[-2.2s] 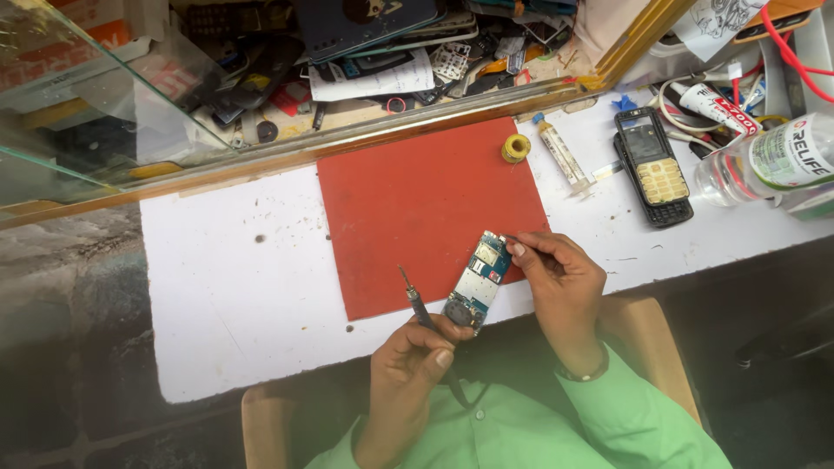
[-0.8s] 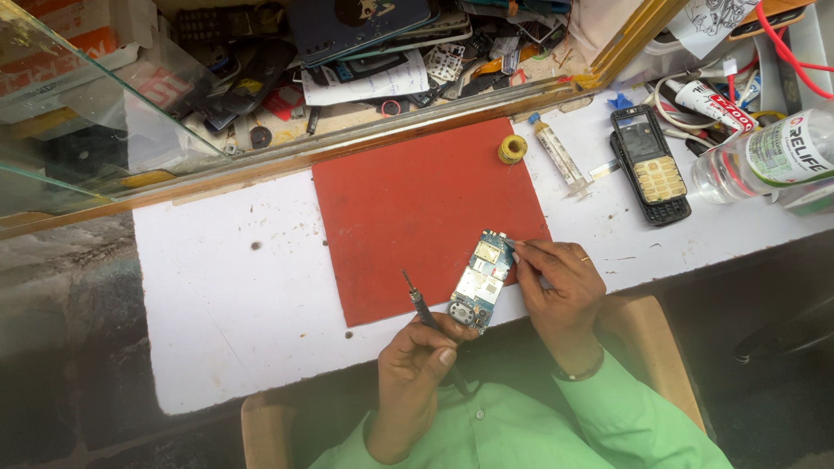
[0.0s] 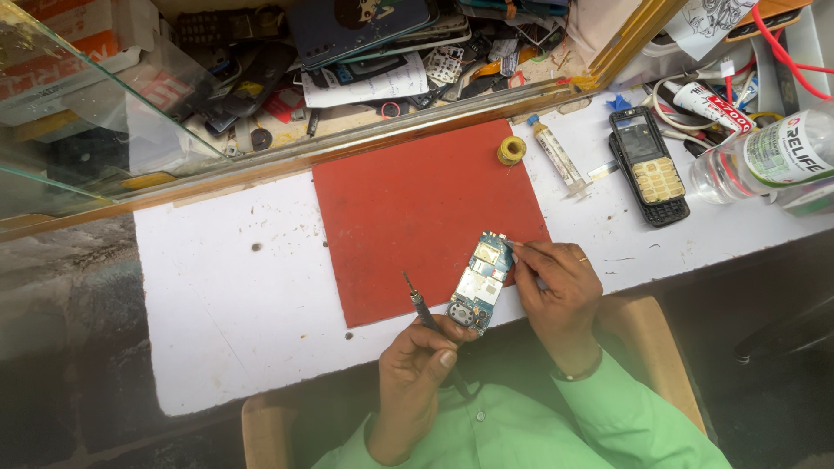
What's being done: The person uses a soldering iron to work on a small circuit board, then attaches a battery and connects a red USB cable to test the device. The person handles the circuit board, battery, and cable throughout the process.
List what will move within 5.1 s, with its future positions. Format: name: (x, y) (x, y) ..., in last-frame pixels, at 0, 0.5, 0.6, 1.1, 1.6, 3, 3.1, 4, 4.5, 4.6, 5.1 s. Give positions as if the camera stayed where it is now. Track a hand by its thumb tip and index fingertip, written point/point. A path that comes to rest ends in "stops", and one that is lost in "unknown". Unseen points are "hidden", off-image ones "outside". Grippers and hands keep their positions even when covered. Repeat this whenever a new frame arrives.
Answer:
small phone circuit board: (481, 283) (479, 285) (479, 285) (479, 283) (451, 272) (460, 276) (460, 276) (459, 270) (462, 262) (462, 259) (476, 253)
gray soldering iron: (429, 320) (428, 322) (428, 322) (428, 321) (417, 322) (509, 327) (515, 329) (536, 231) (543, 227) (539, 226) (524, 234)
left hand: (452, 354)/(449, 350) (450, 355)/(448, 350) (450, 355)/(448, 350) (452, 352)/(450, 348) (442, 350)/(441, 344) (519, 354)/(522, 354) (524, 358)/(525, 361) (467, 331)/(459, 324) (450, 272)/(443, 273) (456, 267)/(449, 267) (462, 257)/(456, 254)
right hand: (522, 254)/(518, 243) (522, 256)/(518, 245) (520, 258)/(517, 246) (526, 256)/(524, 243) (482, 247)/(480, 235) (513, 426)/(521, 340) (516, 425)/(549, 331) (520, 259)/(516, 238) (515, 244)/(520, 233) (512, 246)/(518, 234) (491, 267)/(504, 243)

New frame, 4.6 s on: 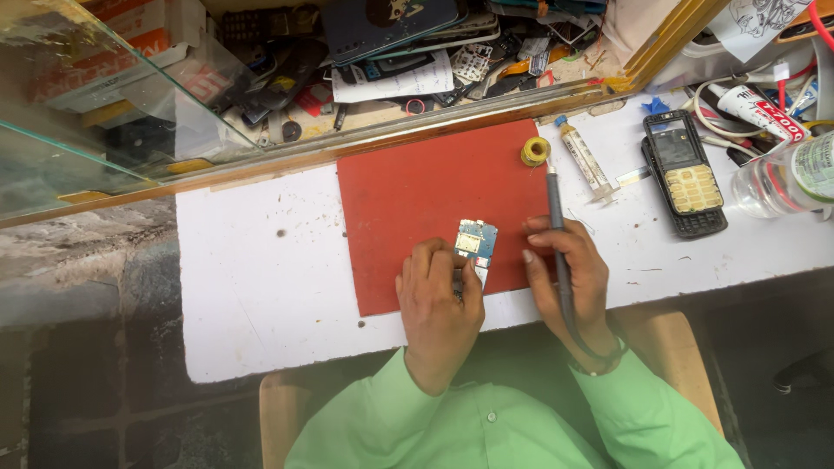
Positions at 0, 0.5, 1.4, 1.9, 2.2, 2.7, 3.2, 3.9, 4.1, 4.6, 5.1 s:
small phone circuit board: (474, 259) (489, 254) stops
gray soldering iron: (558, 231) (542, 238) (550, 248) (549, 248) (549, 250) (547, 250) (578, 252) (560, 319) (559, 318) (556, 315) (554, 313)
left hand: (470, 267)/(462, 266) (477, 257)/(471, 253) (489, 259)/(482, 254) (489, 259)/(483, 254) (490, 262)/(481, 259) stops
right hand: (529, 250)/(535, 238) (507, 269)/(520, 246) (507, 272)/(527, 250) (505, 273)/(527, 252) (504, 273)/(526, 252) (505, 268)/(526, 249) (573, 266)/(573, 221) (539, 295)/(552, 279) (536, 293)/(547, 283) (534, 291)/(547, 277) (532, 288)/(545, 275)

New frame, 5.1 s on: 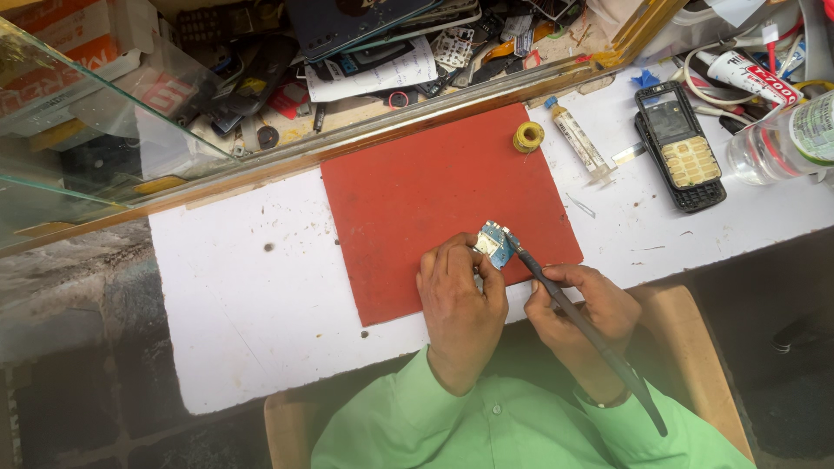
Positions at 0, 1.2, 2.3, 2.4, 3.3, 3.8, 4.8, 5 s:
gray soldering iron: (564, 305) (586, 298) (580, 302) stops
right hand: (538, 281)/(551, 267) (561, 276)/(568, 258) (548, 277)/(559, 263) stops

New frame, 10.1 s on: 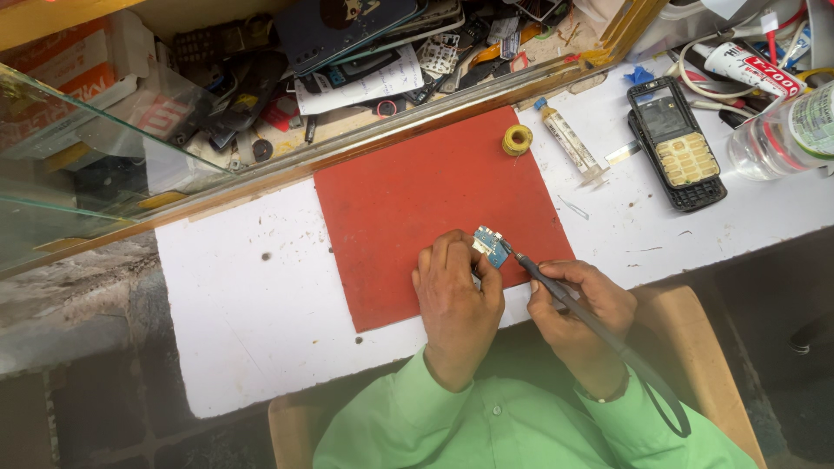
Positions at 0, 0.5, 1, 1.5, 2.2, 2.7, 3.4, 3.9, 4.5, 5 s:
small phone circuit board: (489, 248) (491, 243) (492, 250) (489, 248) (490, 250) (498, 264) (500, 265) (498, 284) stops
gray soldering iron: (572, 305) (576, 301) (583, 300) (572, 305) (576, 304) (589, 301) stops
left hand: (484, 261)/(478, 255) (483, 254)/(475, 254) (482, 260)/(475, 258) (485, 260)/(476, 260) (489, 257)/(479, 241) (476, 252)/(469, 246) (467, 241)/(460, 246) (460, 256)/(456, 252) stops
right hand: (537, 279)/(545, 268) (538, 276)/(550, 265) (545, 274)/(556, 263) (535, 279)/(546, 265) (539, 277)/(551, 265) (550, 276)/(561, 265) stops

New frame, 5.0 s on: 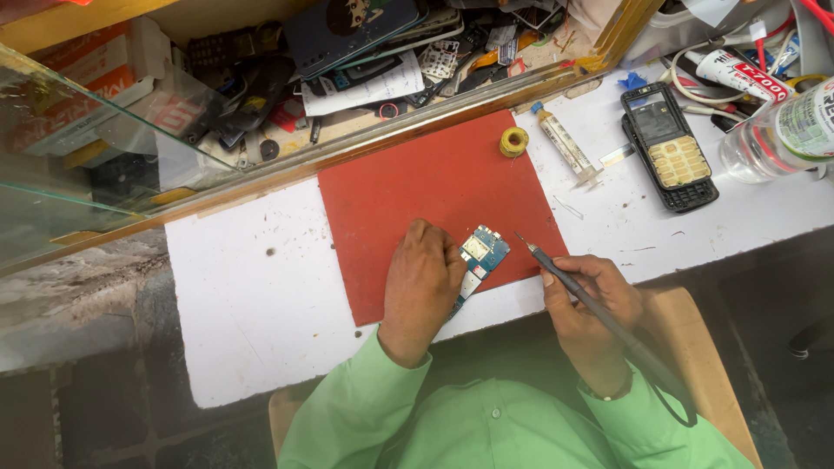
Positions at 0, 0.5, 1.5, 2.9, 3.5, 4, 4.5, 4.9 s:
gray soldering iron: (586, 298) (586, 300) (590, 302) (553, 284) (571, 271) (605, 266) (625, 276) (624, 276)
left hand: (453, 251)/(448, 250) (447, 247)/(444, 248) (455, 247)/(459, 238) (482, 309)/(480, 312) (507, 300)/(504, 271) (461, 207)/(456, 211) (480, 162)/(473, 167) (479, 168)/(475, 169)
right hand: (549, 273)/(561, 262) (549, 275)/(562, 264) (554, 276)/(566, 266) (504, 312)/(514, 279) (519, 274)/(540, 246) (553, 253)/(580, 229) (579, 260)/(603, 239) (577, 261)/(604, 240)

